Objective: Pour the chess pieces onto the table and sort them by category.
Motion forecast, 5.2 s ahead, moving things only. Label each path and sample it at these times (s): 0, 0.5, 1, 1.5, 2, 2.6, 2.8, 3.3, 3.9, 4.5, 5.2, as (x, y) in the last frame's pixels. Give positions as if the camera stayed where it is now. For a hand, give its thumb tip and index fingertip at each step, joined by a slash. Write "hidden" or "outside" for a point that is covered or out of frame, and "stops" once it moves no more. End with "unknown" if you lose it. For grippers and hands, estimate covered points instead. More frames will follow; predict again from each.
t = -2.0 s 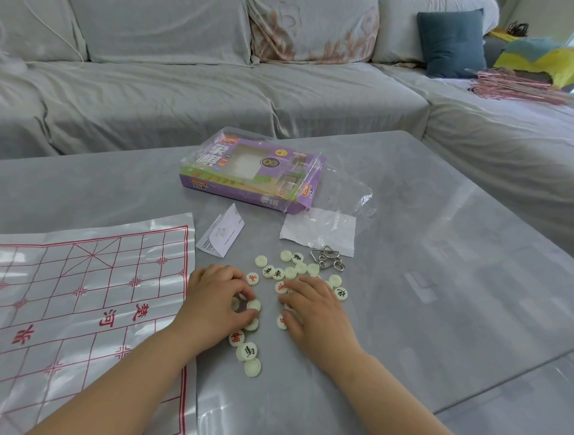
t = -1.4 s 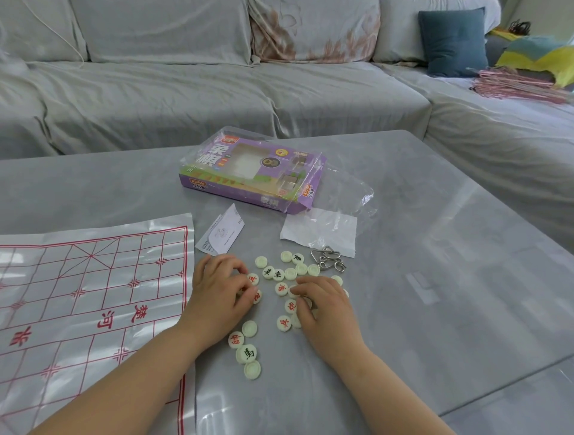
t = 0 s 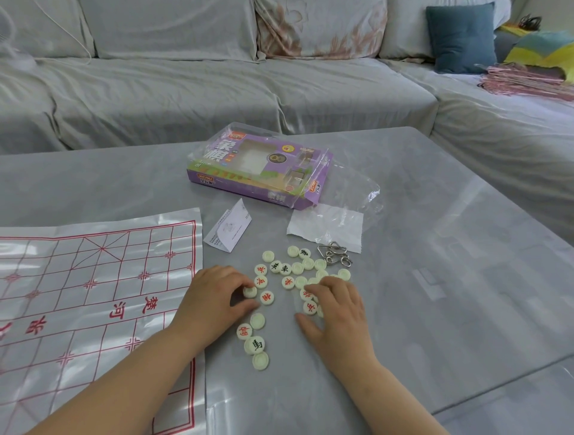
black horse chess piece: (256, 344) (256, 344) (256, 344) (256, 344) (245, 344) (233, 344) (227, 352) (229, 346) (226, 342) (222, 338) (222, 338)
red soldier chess piece: hidden hidden hidden hidden (238, 279) (219, 280) stops
black-lettered chess piece: (249, 291) (239, 294) (247, 254) (261, 221) (261, 221) (261, 221) (261, 221) (261, 221) (261, 221) (261, 221) (254, 237)
red soldier chess piece: hidden hidden hidden hidden hidden (264, 334) (265, 330) hidden hidden (273, 314) (273, 314)
red cannon chess piece: hidden hidden hidden hidden (278, 313) (278, 313) (273, 312) (277, 301) stops
left hand: (264, 304)/(252, 296) (243, 300)/(237, 303) (273, 294)/(275, 249) (253, 293)/(264, 253) (270, 311)/(261, 302) (249, 322)/(241, 304) (242, 331)/(240, 308) (237, 355)/(238, 340) (230, 348)/(237, 348) (197, 310)/(207, 264) (204, 301)/(207, 280)
right hand: (301, 310)/(306, 287) (285, 307)/(283, 289) (278, 282)/(286, 292) (292, 293)/(294, 303) (276, 293)/(284, 303) (274, 335)/(284, 309) (262, 355)/(269, 327) (257, 357)/(253, 338) (260, 348)/(256, 331) (259, 235)/(254, 218) (258, 226)/(250, 222)

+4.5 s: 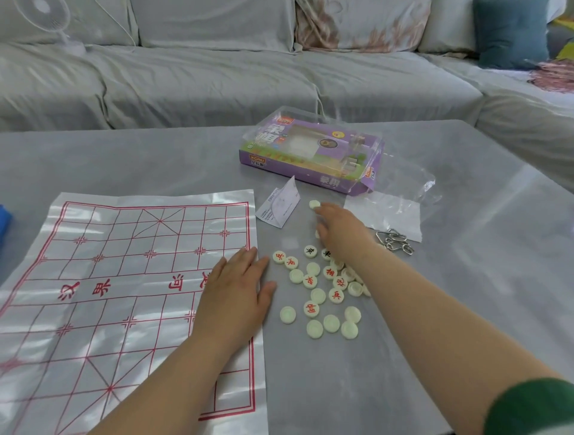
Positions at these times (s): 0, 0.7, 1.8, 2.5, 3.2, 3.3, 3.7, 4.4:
black-lettered chess piece: (315, 204) (310, 220) (309, 227) stops
black soldier chess piece: (326, 254) (326, 254) (316, 254) (296, 241) stops
left hand: (271, 283)/(267, 242) (271, 276)/(265, 259) (270, 279)/(267, 277) (264, 269)/(266, 264) (276, 273)/(273, 266) (275, 277)/(274, 265) (278, 272)/(274, 267) (276, 264)/(278, 254)
right hand: (318, 217)/(310, 201) (316, 209)/(305, 205) (314, 251)/(310, 238) (305, 235)/(306, 216) (321, 225)/(321, 225) (325, 224)/(322, 227) (325, 235)/(314, 228) (332, 279)/(327, 275)

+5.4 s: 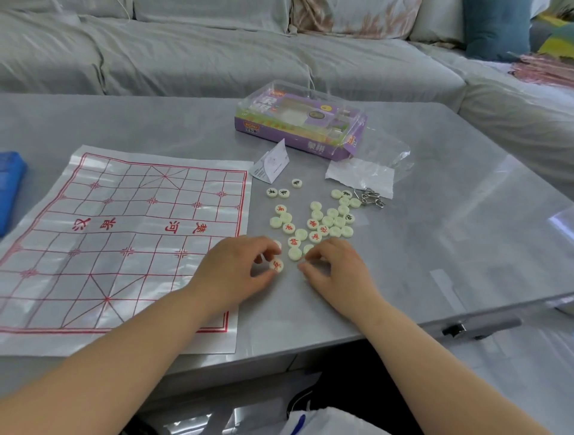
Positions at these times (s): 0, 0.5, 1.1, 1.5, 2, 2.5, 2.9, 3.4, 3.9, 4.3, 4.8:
plastic chess board sheet: (140, 225) (140, 225) (140, 225) (140, 225) (140, 225) (140, 225) (130, 233) (130, 210) stops
red general chess piece: (293, 242) (294, 240) (328, 274) (321, 276) stops
red horse chess piece: (309, 254) (306, 274) stops
red chariot chess piece: (289, 228) (289, 228) (291, 225) (270, 237) (264, 270) stops
red soldier chess piece: (281, 210) (281, 210) (281, 210) (281, 210) (281, 210) (281, 210) (281, 210) (281, 210) (279, 209) (272, 205) (254, 254)
red soldier chess piece: (315, 237) (315, 237) (315, 237) (315, 237) (317, 234) (337, 253) (333, 266) (327, 267) stops
red cannon chess piece: (323, 230) (323, 230) (323, 230) (323, 230) (323, 230) (323, 230) (323, 230) (323, 230) (315, 223) (321, 231) (329, 243)
left hand: (281, 260)/(283, 245) (275, 237)/(276, 232) (297, 218)/(294, 208) (267, 243)/(267, 241) (260, 276)/(261, 271) (244, 252)/(243, 242) (226, 241)/(215, 213) (248, 212)/(246, 197) (278, 202)/(288, 193) (278, 198)/(279, 184) (261, 245)/(263, 230)
right hand: (294, 260)/(302, 253) (288, 233)/(287, 223) (324, 274)/(311, 258) (324, 248)/(316, 238) (318, 228)/(314, 224) (333, 253)/(330, 244) (331, 267)/(324, 255) (328, 231)/(320, 219) (310, 218)/(300, 206) (303, 216)/(297, 207) (319, 215)/(315, 208)

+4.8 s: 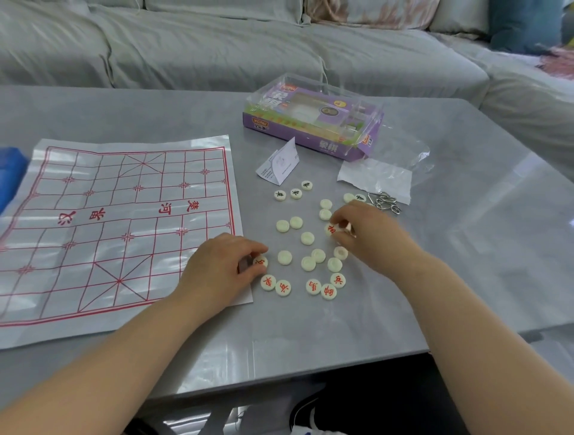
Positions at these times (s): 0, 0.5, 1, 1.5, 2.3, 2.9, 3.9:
black horse chess piece: (284, 257) (285, 257) (276, 237) (280, 232) (262, 192) hidden hidden
red elephant chess piece: (332, 229) (358, 273) hidden hidden (355, 273) stops
black-lettered chess piece: (335, 265) (335, 265) (328, 251) (322, 239) (296, 197) stops
black-lettered chess piece: (283, 226) (283, 226) (283, 226) (283, 226) (283, 226) (278, 211) (264, 203)
black-lettered chess piece: (296, 222) (296, 222) (296, 222) (296, 222) (296, 222) (297, 213) (306, 196)
left hand: (267, 254)/(270, 237) (298, 258)/(294, 236) (281, 220)/(283, 215) (287, 221)/(283, 215) (268, 184)/(266, 176) (287, 195)/(283, 198) (267, 197)/(266, 190)
right hand: (331, 223)/(326, 215) (342, 264)/(336, 245) (329, 243)/(322, 242) (324, 228)/(314, 230) (309, 187)/(307, 181) (294, 201)/(292, 204) (302, 192)/(299, 186)

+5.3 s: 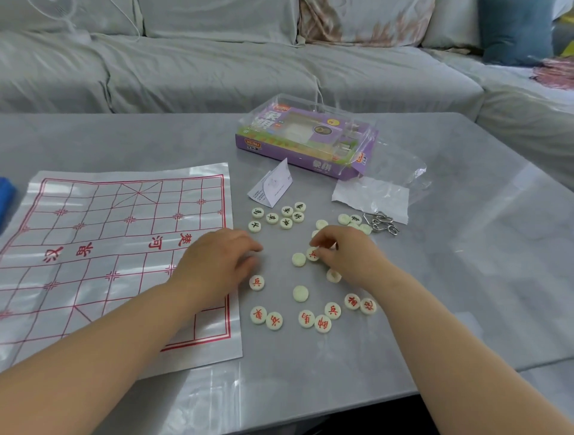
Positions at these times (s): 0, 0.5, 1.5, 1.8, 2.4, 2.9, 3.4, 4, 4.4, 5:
red-lettered chess piece: (313, 254) (319, 288) (316, 289) stops
black advisor chess piece: (300, 293) (301, 295) (282, 276) (282, 276) (272, 230) stops
black cannon chess piece: (299, 259) (299, 259) (299, 259) (299, 259) (301, 254) (296, 266) (296, 276) (285, 234) stops
red horse chess piece: hidden hidden hidden hidden hidden hidden (317, 235) (317, 234) (331, 239) (351, 247)
left hand: (260, 248)/(265, 241) (317, 274)/(319, 262) (288, 269)/(288, 248) (293, 269)/(295, 255) (277, 222)/(277, 214) (234, 246)/(234, 225) (235, 260)/(230, 245) (233, 254)/(232, 255) (276, 227)/(280, 225) (324, 217)/(314, 226)
right hand: (318, 244)/(307, 240) (320, 273)/(310, 270) (314, 276)/(307, 269) (308, 278)/(303, 269) (293, 244)/(292, 233) (294, 250)/(288, 250) (287, 271)/(282, 256) (303, 233)/(315, 220) (321, 221)/(321, 221) (352, 238)/(351, 247)

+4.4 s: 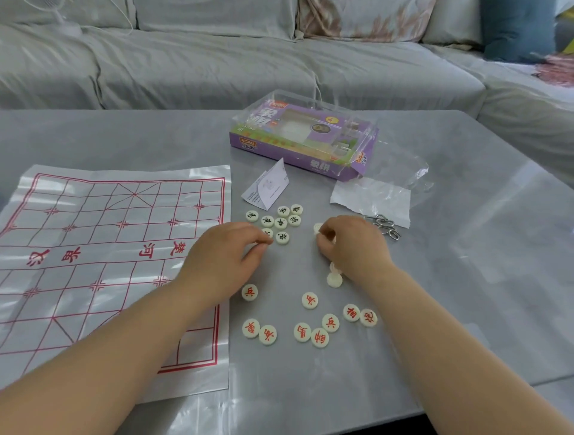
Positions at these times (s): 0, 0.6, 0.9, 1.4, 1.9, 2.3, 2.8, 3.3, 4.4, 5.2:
red horse chess piece: (329, 245) (350, 254) (299, 281) (268, 297) (269, 304) stops
red advisor chess piece: hidden (323, 226) (282, 240) (242, 276) (272, 285) stops
red cannon chess piece: (335, 280) (335, 280) (335, 280) (335, 280) (335, 280) (335, 280) (319, 262) (303, 276) stops
red advisor chess piece: hidden hidden hidden hidden hidden hidden hidden (331, 261) (344, 270) (334, 292)
red-lettered chess piece: hidden hidden hidden hidden hidden hidden hidden (332, 249) (328, 246) (277, 279)
left hand: (270, 233)/(275, 230) (322, 220)/(312, 229) (280, 220)/(284, 217) (244, 259)/(250, 251) (272, 255)/(281, 253) (273, 249)/(281, 247) (244, 265)/(250, 264) (286, 247)/(291, 239) (333, 236)/(335, 230) (275, 256)/(288, 252)
right hand: (319, 225)/(319, 225) (352, 243)/(350, 254) (297, 270)/(294, 279) (263, 283)/(258, 274) (328, 267)/(325, 251) (320, 267)/(322, 250) (316, 248)/(314, 247) (329, 264)/(324, 245) (350, 254)/(340, 259) (356, 267)/(349, 253)

